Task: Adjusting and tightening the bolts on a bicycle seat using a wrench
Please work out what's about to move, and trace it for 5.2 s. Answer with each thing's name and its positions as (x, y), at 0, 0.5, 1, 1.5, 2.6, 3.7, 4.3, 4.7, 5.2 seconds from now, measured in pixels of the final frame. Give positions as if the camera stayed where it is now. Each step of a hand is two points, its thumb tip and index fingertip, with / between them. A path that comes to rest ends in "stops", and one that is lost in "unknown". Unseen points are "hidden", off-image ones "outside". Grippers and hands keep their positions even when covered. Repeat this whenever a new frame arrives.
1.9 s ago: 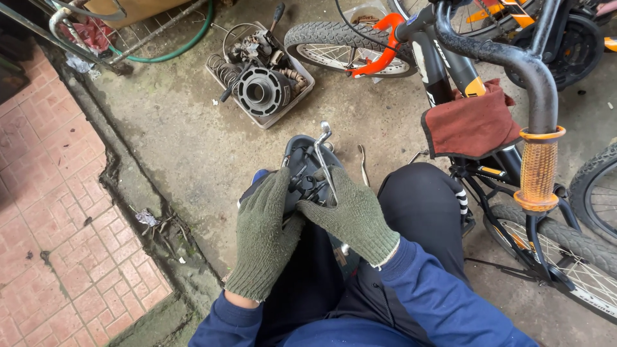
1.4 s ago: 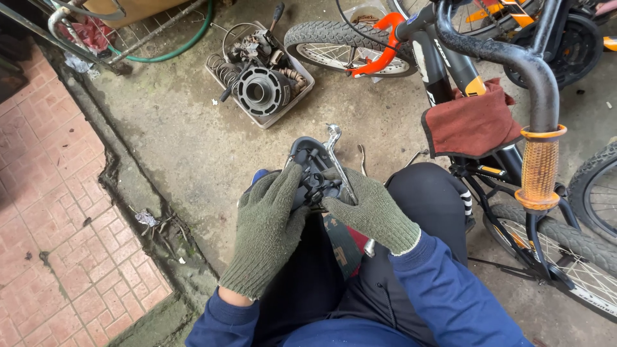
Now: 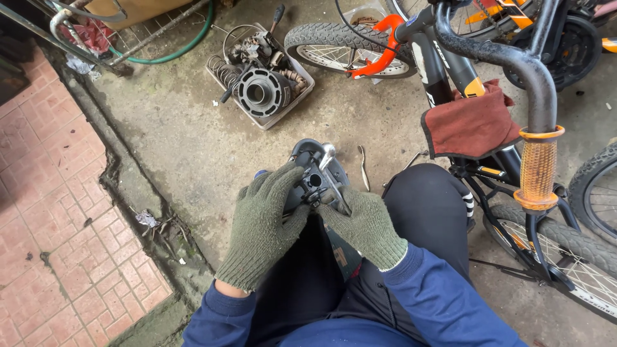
right hand: (319, 203)/(328, 201) (315, 204)/(331, 208) (317, 200)/(335, 217) (317, 205)/(337, 216) (322, 216)/(331, 204) (320, 205)/(323, 197) (321, 207)/(331, 196) (318, 202)/(327, 201) (316, 208)/(331, 209)

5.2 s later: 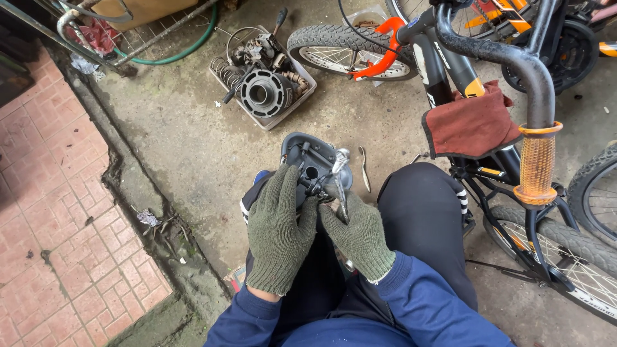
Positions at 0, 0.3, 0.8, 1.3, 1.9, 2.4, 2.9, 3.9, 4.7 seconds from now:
grey and black bicycle seat: (308, 178) (308, 178) (307, 178) (318, 187) (318, 189) (319, 184) (320, 179) stops
silver ring wrench: (342, 202) (341, 202) (341, 202) (370, 188) (366, 189) (357, 199) (349, 206) stops
left hand: (311, 201)/(297, 167) (309, 200)/(295, 167) (310, 201)/(295, 167) (313, 210)/(313, 170) (311, 221)/(313, 183) (312, 204)/(319, 174) (314, 194)/(316, 160) stops
right hand: (319, 205)/(334, 207) (320, 209)/(335, 205) (314, 206)/(329, 207) (347, 170)/(359, 158) (340, 183)/(351, 171) (340, 189)/(350, 200) (326, 201)/(345, 213) (328, 206)/(338, 191) (326, 203)/(339, 198)

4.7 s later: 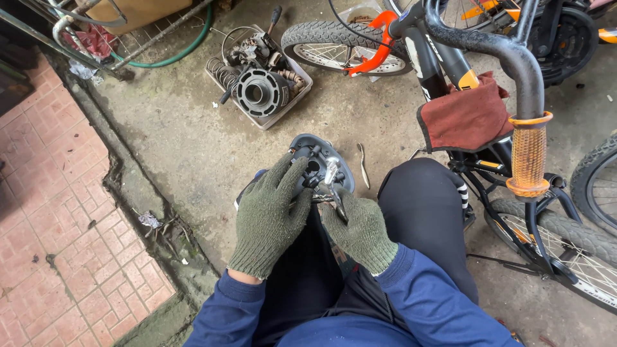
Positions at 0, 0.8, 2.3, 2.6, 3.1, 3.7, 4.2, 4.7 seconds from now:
grey and black bicycle seat: (311, 177) (311, 177) (302, 186) (304, 188) (303, 204) (299, 205) (299, 203) (297, 199)
silver ring wrench: (339, 204) (342, 202) (356, 189) (355, 193) (353, 225) (373, 202) (339, 200) (340, 198)
left hand: (306, 192)/(306, 159) (307, 192)/(306, 159) (302, 212)/(294, 174) (300, 212)/(295, 174) (289, 225)/(303, 184) (300, 230)/(305, 184) (303, 227)/(307, 179) (314, 223)/(292, 187)
right hand: (319, 202)/(332, 197) (325, 206)/(330, 190) (338, 174)/(339, 184) (338, 181)/(338, 189) (327, 209)/(335, 204) (337, 196)/(354, 185) (305, 202)/(326, 199) (316, 206)/(320, 188)

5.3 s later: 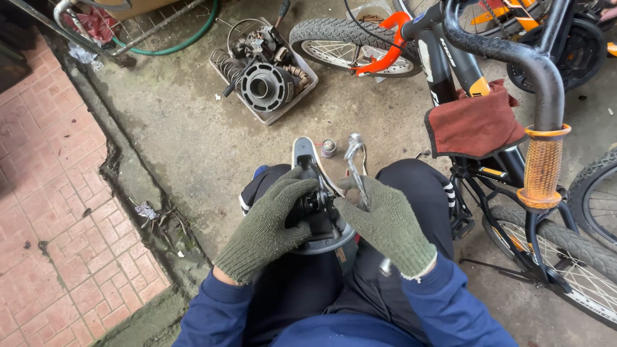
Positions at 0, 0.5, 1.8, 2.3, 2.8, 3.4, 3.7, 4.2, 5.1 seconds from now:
silver ring wrench: (366, 200) (355, 205) (355, 202) (354, 202) (355, 203) (356, 201) (400, 191) (405, 234) (386, 252)
left hand: (309, 226)/(315, 177) (302, 231)/(302, 178) (329, 223)/(330, 187) (331, 222)/(334, 196) (331, 218)/(334, 190) (323, 218)/(327, 178) (322, 218)/(325, 179) (322, 214)/(324, 176) (322, 209)/(326, 171)
right hand: (335, 206)/(338, 190) (331, 215)/(332, 202) (330, 216)/(334, 199) (328, 217)/(338, 212) (330, 214)/(337, 205) (334, 211)/(336, 200) (384, 182)/(372, 180) (403, 245)/(407, 224) outside/(369, 329)

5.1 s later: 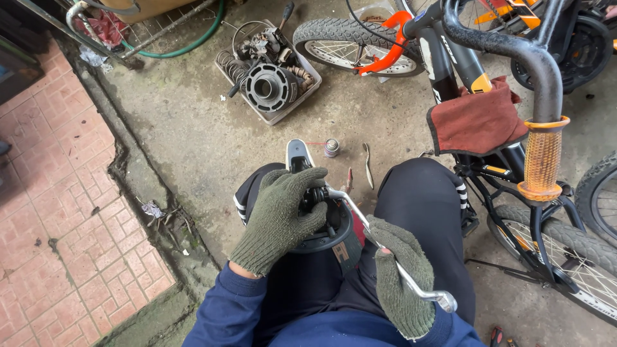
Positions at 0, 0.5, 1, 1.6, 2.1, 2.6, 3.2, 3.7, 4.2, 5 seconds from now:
silver ring wrench: (386, 251) (420, 261) (363, 205) (351, 197) (347, 201) (344, 198) (344, 201) (343, 202) (322, 199) (323, 193)
left hand: (323, 209)/(326, 171) (332, 212)/(338, 175) (325, 210)/(333, 169) (317, 209)/(319, 157) (318, 215)/(320, 166) (297, 223)/(276, 196) (295, 220)/(283, 192) (298, 220)/(286, 193) (305, 219)/(293, 194) (309, 223)/(299, 193)
right hand: (375, 346)/(368, 327) (393, 232)/(387, 208) (337, 209)/(342, 198) (330, 204)/(339, 201) (325, 203)/(337, 205) (327, 208)/(323, 198) (329, 211)/(327, 203) (322, 214)/(321, 194) (310, 213)/(318, 193) (314, 205)/(322, 201)

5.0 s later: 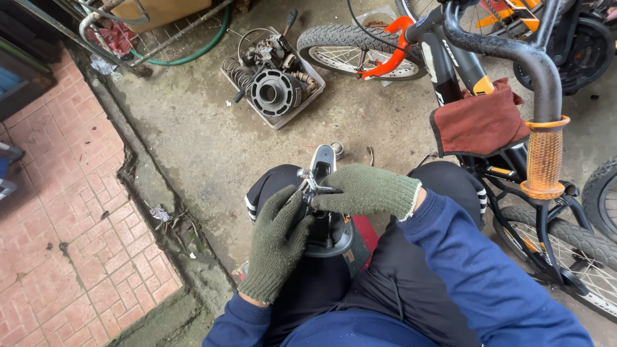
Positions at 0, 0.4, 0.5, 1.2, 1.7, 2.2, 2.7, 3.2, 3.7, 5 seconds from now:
silver ring wrench: (328, 191) (328, 192) (329, 192) (330, 191) (332, 193) (332, 192) (331, 192) (330, 194) (341, 193) (346, 199)
left hand: (314, 220)/(304, 191) (316, 219)/(308, 193) (317, 219)/(310, 192) (315, 220)/(307, 191) (316, 223)/(312, 193) (313, 213)/(311, 190) (329, 225)/(308, 185) (334, 227)/(308, 185) (323, 229)/(306, 187) (319, 235)/(303, 190)
right hand: (319, 203)/(327, 199) (313, 216)/(324, 208) (318, 213)/(324, 208) (327, 218)/(341, 197) (333, 217)/(323, 214) (325, 211)/(344, 213) (328, 208)/(335, 213) (327, 209)/(333, 214) (334, 218)/(337, 208) (327, 221)/(345, 215)

